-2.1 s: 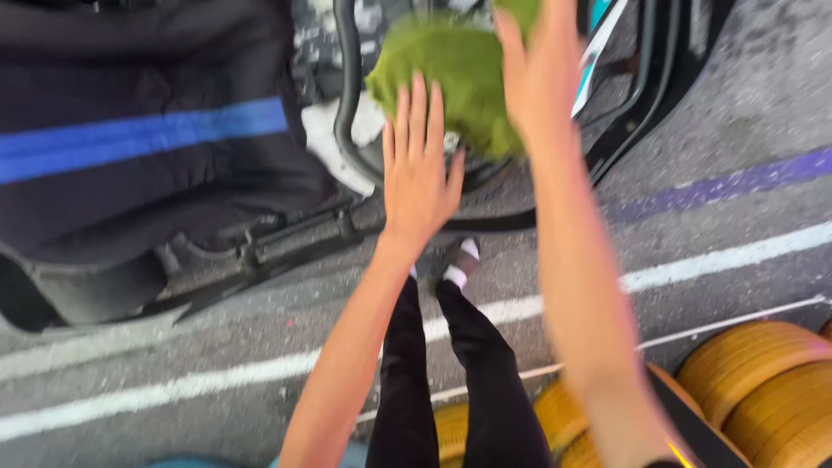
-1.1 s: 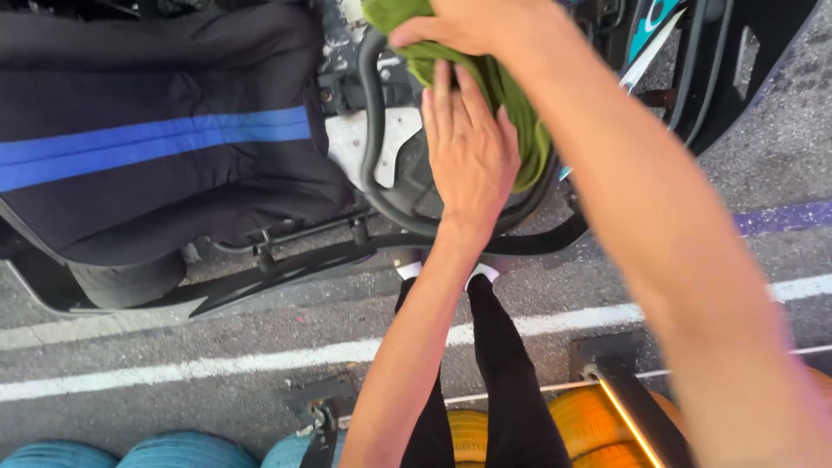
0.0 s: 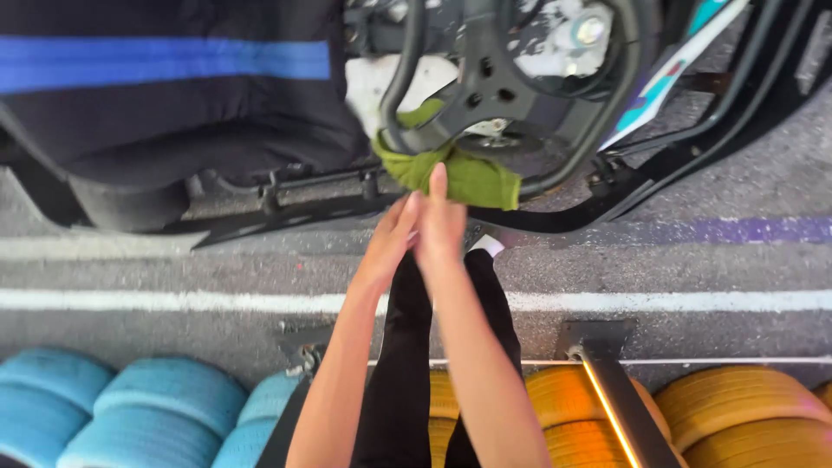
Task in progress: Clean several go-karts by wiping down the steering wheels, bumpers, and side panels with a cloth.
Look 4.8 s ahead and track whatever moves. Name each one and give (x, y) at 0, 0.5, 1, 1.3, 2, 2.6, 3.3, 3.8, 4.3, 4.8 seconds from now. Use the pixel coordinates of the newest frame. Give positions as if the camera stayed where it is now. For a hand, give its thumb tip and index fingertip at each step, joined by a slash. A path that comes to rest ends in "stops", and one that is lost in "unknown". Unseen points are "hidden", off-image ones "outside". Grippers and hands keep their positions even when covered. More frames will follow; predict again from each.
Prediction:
green cloth: (446, 169) (445, 149) (420, 87) (404, 38) (433, 66) (494, 66) (707, 408) outside hidden hidden
left hand: (415, 203)/(422, 197) (403, 126)/(393, 117) (449, 5)/outside outside outside outside/(569, 13) (759, 352)/(779, 364) unknown
right hand: (439, 173)/(429, 175) (631, 6)/outside outside (625, 2)/(625, 8) outside (666, 32)/(644, 48) (703, 405)/(675, 357) outside unknown

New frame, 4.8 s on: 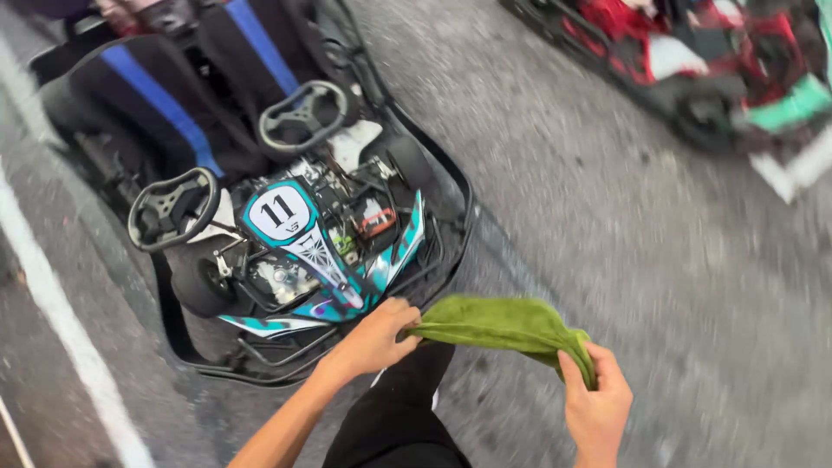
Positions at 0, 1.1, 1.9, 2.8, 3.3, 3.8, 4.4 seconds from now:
green cloth: (501, 325) (310, 87) (296, 121) (288, 160) (296, 151) (305, 142) (326, 125)
left hand: (421, 338)/(415, 325) (323, 115)/(316, 119) (297, 145)/(297, 155) (308, 156)/(302, 161) (294, 147)/(293, 164) (300, 155)/(297, 177) (329, 128)/(334, 139)
right hand: (566, 353)/(578, 344) (324, 86)/(324, 78) (301, 116)/(297, 114) (309, 169)/(312, 163) unknown

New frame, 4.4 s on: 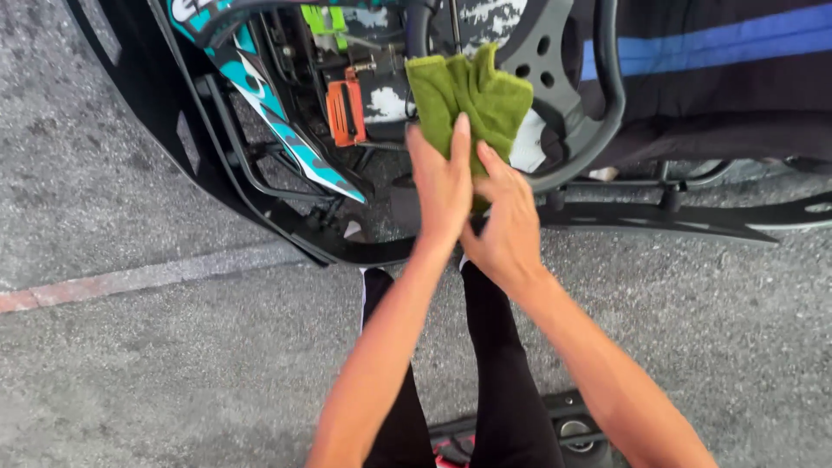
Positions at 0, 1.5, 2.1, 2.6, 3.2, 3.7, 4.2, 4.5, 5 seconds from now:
green cloth: (471, 107) (460, 166) (115, 359) outside outside outside outside outside (186, 111)
left hand: (460, 113)/(442, 108) (458, 169)/(455, 161) (116, 411)/(119, 372) outside outside outside outside outside outside
right hand: (465, 195)/(468, 168) (468, 233)/(452, 193) (122, 423)/(119, 370) outside outside outside outside outside (154, 80)/(167, 87)

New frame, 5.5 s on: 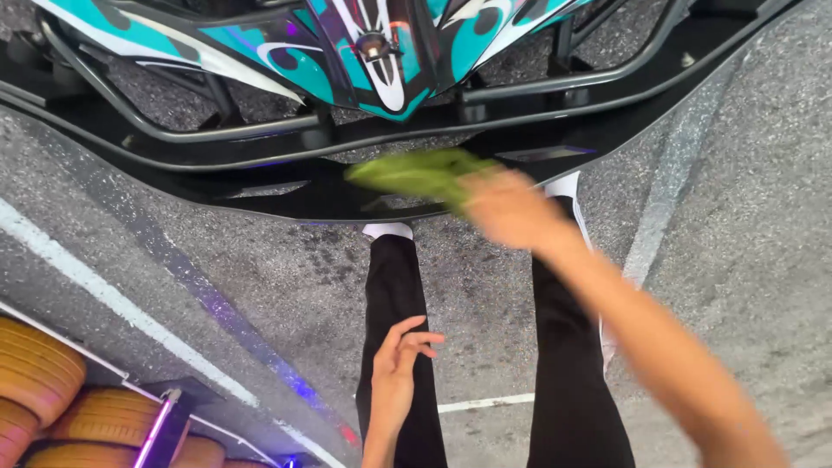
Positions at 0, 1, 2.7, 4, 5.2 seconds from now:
green cloth: (422, 177) (583, 122) hidden (505, 205) (202, 219)
left hand: (412, 340)/(423, 323) (465, 340)/(477, 335) (643, 200)/(640, 175) (467, 316)/(458, 297) (207, 233)/(219, 211)
right hand: (473, 210)/(464, 189) (626, 134)/(620, 127) unknown

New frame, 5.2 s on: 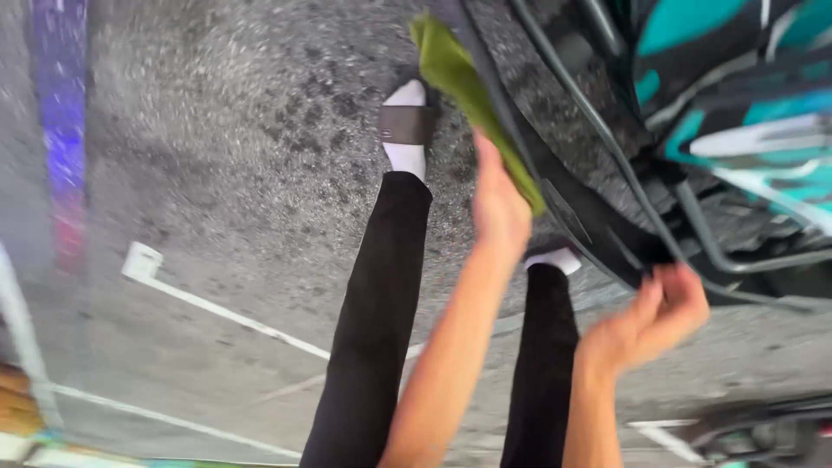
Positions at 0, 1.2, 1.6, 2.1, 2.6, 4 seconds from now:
green cloth: (474, 104) (620, 79) (512, 25) (445, 61) outside (476, 81)
left hand: (480, 139)/(511, 117) (612, 128)/(588, 101) (553, 2)/outside (472, 54)/(428, 2) (506, 32)/outside (399, 96)/(411, 80)
right hand: (650, 287)/(667, 275) (657, 132)/(662, 130) (532, 213)/(539, 209) (474, 243)/(480, 237) (374, 61)/(450, 45) (484, 82)/(493, 94)

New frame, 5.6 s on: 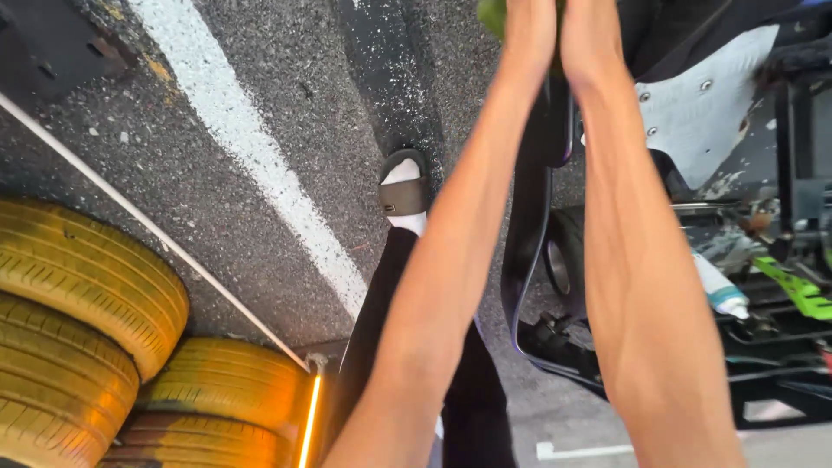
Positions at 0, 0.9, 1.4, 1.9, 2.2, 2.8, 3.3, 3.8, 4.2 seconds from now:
green cloth: (520, 18) (491, 58) (553, 215) (472, 53) (504, 91) (467, 75) (549, 168) outside (622, 147)
left hand: (539, 5)/(536, 4) (453, 24)/(459, 0) (540, 225)/(532, 212) (501, 27)/(480, 2) (526, 160)/(511, 137) (473, 98)/(482, 88) (540, 205)/(531, 192) (615, 250)/(606, 233) (629, 256)/(617, 240)
right hand: outside outside/(475, 20) (574, 223)/(550, 225) (491, 8)/outside (517, 155)/(521, 129) (480, 140)/(482, 93) (548, 158)/(546, 149) outside (631, 167)/(635, 155)

